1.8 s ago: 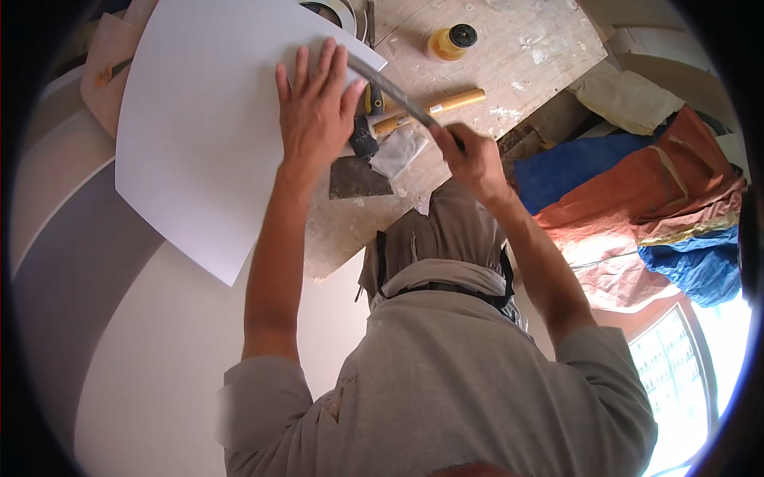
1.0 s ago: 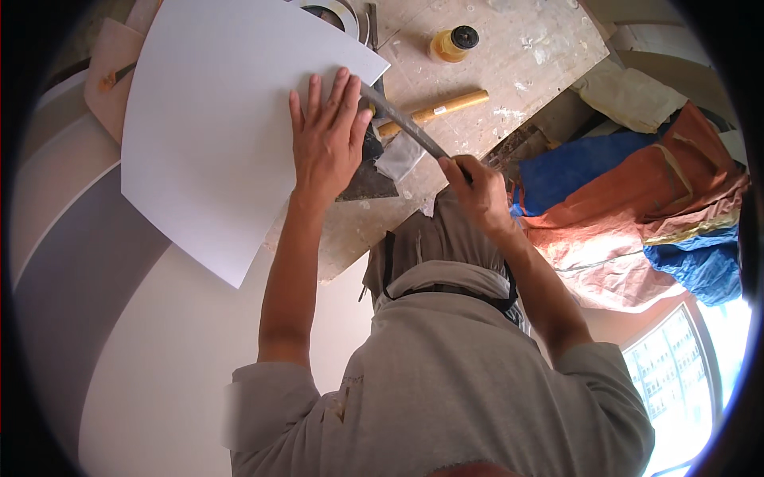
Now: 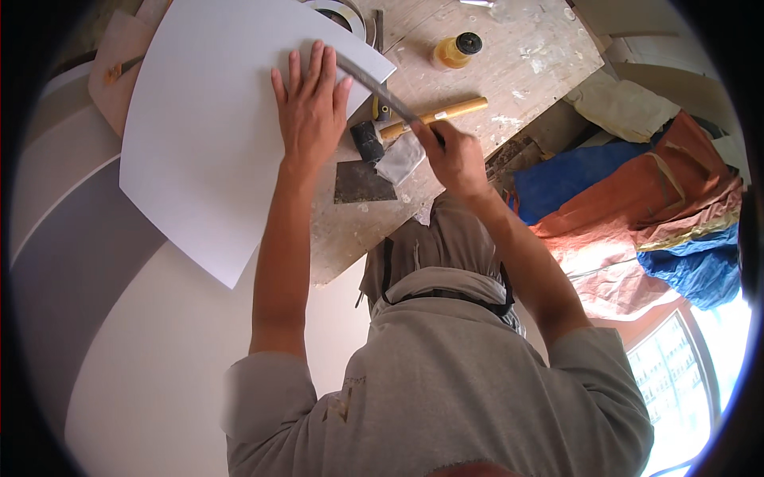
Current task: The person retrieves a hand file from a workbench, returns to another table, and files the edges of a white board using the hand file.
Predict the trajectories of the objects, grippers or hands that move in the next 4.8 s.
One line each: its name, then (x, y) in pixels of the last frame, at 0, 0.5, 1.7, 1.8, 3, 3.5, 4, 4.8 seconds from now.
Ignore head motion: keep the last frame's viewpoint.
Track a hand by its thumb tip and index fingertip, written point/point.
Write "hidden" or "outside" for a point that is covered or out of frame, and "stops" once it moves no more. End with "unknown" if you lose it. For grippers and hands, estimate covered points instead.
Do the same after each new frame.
metal hand file: (388, 98) (385, 124) (453, 106) (454, 108) (476, 142) (481, 128) (477, 136) (448, 112)
left hand: (348, 77)/(332, 46) (346, 100)/(329, 67) (411, 152)/(411, 134) (407, 139)/(406, 122) (403, 59)/(398, 55) (426, 126)/(419, 120) (398, 107)/(390, 81) (412, 102)/(408, 83)
right hand: (415, 124)/(430, 135) (413, 151)/(427, 162) (474, 159)/(468, 170) (476, 164)/(470, 175) (497, 191)/(487, 199) (504, 184)/(492, 191) (499, 191)/(487, 196) (483, 159)/(475, 169)

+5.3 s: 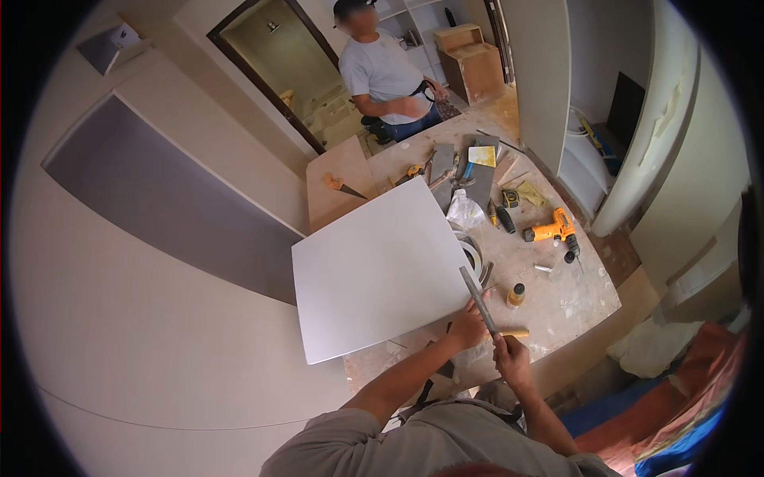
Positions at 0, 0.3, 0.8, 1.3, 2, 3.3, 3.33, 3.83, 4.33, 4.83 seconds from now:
metal hand file: (482, 308) (488, 305) (485, 323) (476, 319) (478, 312) (434, 347) (434, 345) (435, 309) (434, 323) (437, 347)
left hand: (486, 327)/(485, 316) (493, 327)/(493, 316) (487, 323)/(488, 314) (477, 325)/(477, 317) (453, 338)/(454, 328) (419, 316)/(418, 315) (419, 313)/(418, 312) (417, 276)/(415, 273) (414, 288)/(413, 290) (422, 311)/(418, 309)
right hand: (498, 333)/(495, 346) (500, 335)/(497, 347) (491, 351)/(486, 363) (482, 346)/(478, 359) (485, 342)/(479, 355) (447, 371)/(453, 380) (448, 368)/(453, 378) (445, 329)/(452, 339) (446, 343)/(453, 352) (450, 366)/(455, 377)

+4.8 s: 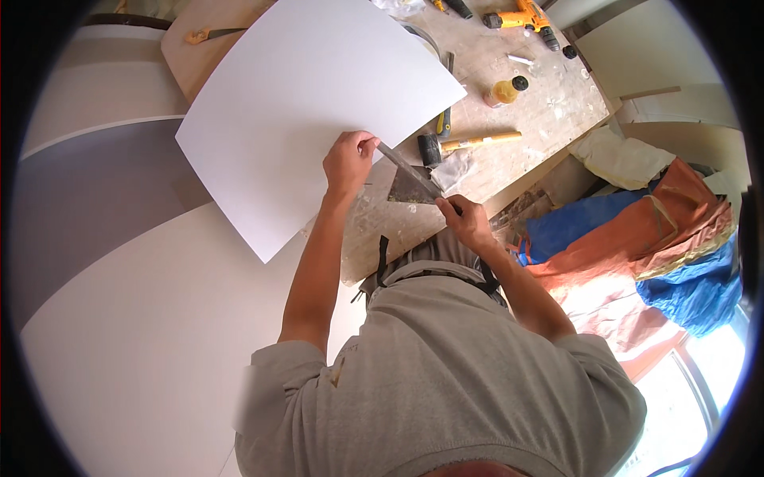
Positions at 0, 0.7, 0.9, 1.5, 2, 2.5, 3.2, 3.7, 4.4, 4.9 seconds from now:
metal hand file: (413, 174) (419, 169) (417, 138) (422, 165) (422, 115) (412, 132) (420, 171) (434, 86) (437, 89) (428, 148)
left hand: (377, 132)/(369, 131) (383, 126)/(376, 127) (381, 98)/(373, 98) (386, 122)/(379, 122) (383, 71)/(376, 73) (373, 89)/(365, 89) (386, 127)/(382, 125) (403, 47)/(396, 46) (407, 46)/(399, 43) (395, 102)/(388, 102)
right hand: (439, 194)/(446, 205) (445, 190)/(452, 199) (442, 162)/(451, 175) (448, 189)/(454, 197) (443, 140)/(454, 152) (434, 156)/(444, 165) (443, 197)/(451, 202) (453, 115)/(461, 129) (457, 117)/(464, 129) (451, 173)/(456, 182)

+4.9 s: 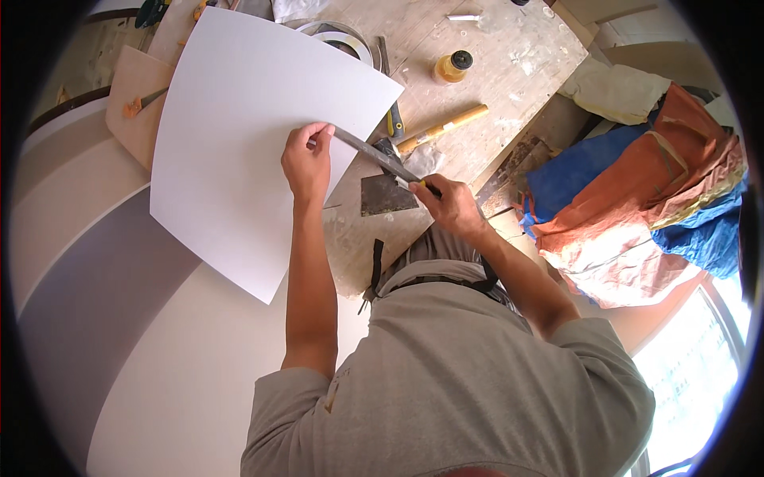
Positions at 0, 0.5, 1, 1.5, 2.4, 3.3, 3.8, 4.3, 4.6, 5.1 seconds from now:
metal hand file: (382, 159) (399, 74) (448, 132) (448, 167) (360, 219) (339, 218) (336, 239) (319, 170) (335, 237) (319, 157)
left hand: (330, 120)/(324, 120) (335, 43)/(326, 42) (456, 165)/(458, 139) (395, 155)/(383, 127) (265, 263)/(252, 275) (294, 198)/(288, 197) (289, 219)/(282, 216) (272, 147)/(264, 144) (288, 213)/(282, 211) (269, 134)/(261, 131)
right hand: (414, 180)/(424, 183) (432, 108)/(441, 119) (475, 183)/(477, 191) (469, 214)/(468, 224) (392, 242)/(405, 241) (373, 231)/(388, 231) (367, 248)/(380, 245) (346, 194)/(366, 196) (364, 248)/(378, 247) (345, 182)/(366, 185)

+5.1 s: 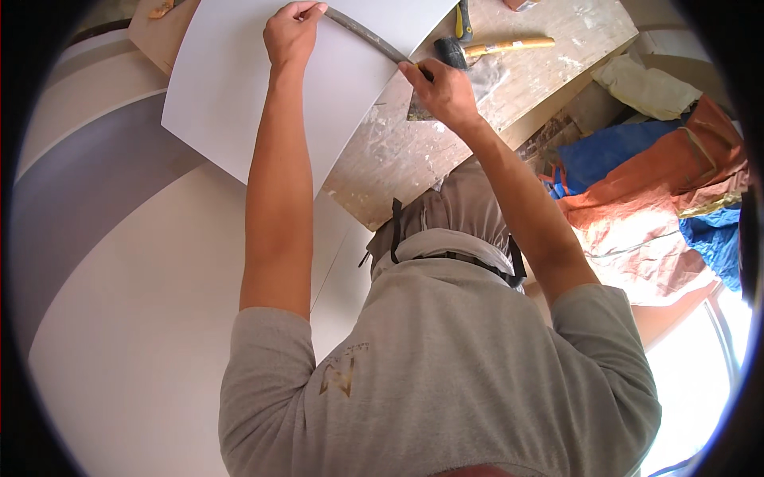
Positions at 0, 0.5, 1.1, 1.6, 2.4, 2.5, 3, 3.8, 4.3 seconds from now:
metal hand file: (375, 41) (376, 104) (379, 132) (389, 40) (385, 44) (379, 56) (366, 88) (372, 68) (377, 69)
left hand: (322, 10)/(312, 10) (323, 71)/(313, 73) (328, 93)/(317, 93) (337, 6)/(327, 8) (331, 7)/(319, 10) (327, 14)/(315, 17) (315, 49)/(307, 52) (310, 38)/(303, 45) (316, 40)/(308, 47)
right hand: (403, 68)/(422, 82) (409, 128)/(425, 133) (412, 153)/(422, 154) (420, 70)/(432, 80) (416, 71)/(429, 77) (413, 80)/(426, 85) (399, 113)/(412, 121) (406, 89)/(423, 96) (410, 90)/(428, 97)

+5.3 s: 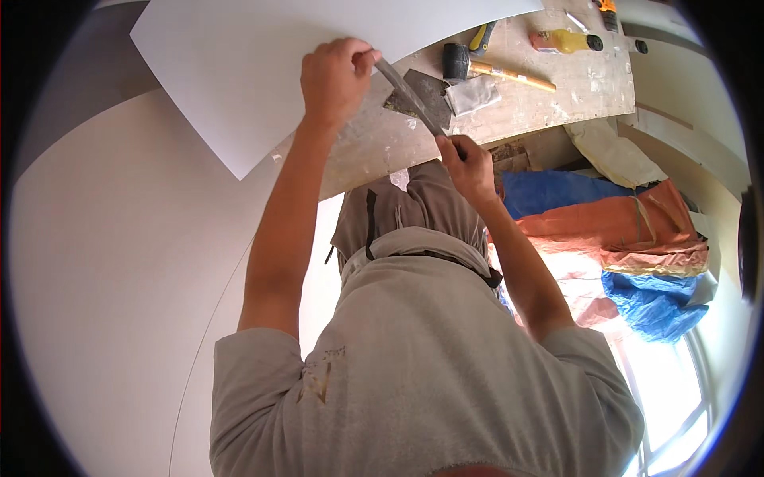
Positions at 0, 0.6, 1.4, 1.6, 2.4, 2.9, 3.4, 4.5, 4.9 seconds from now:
metal hand file: (413, 100) (412, 80) (420, 76) (414, 19) (433, 10) (463, 9) (513, 47) (406, 110) (357, 134)
left hand: (380, 49)/(367, 46) (373, 26)/(359, 27) (388, 23)/(375, 22) outside outside outside (481, 23)/outside (243, 136)/(254, 139) (259, 135)/(273, 134)
right hand: (438, 133)/(445, 141) (437, 117)/(444, 131) (444, 113)/(450, 125) (437, 54)/(445, 73) (454, 47)/(460, 64) (484, 50)/(485, 69) (521, 77)/(507, 90) (431, 159)/(434, 159) (388, 176)/(394, 173)

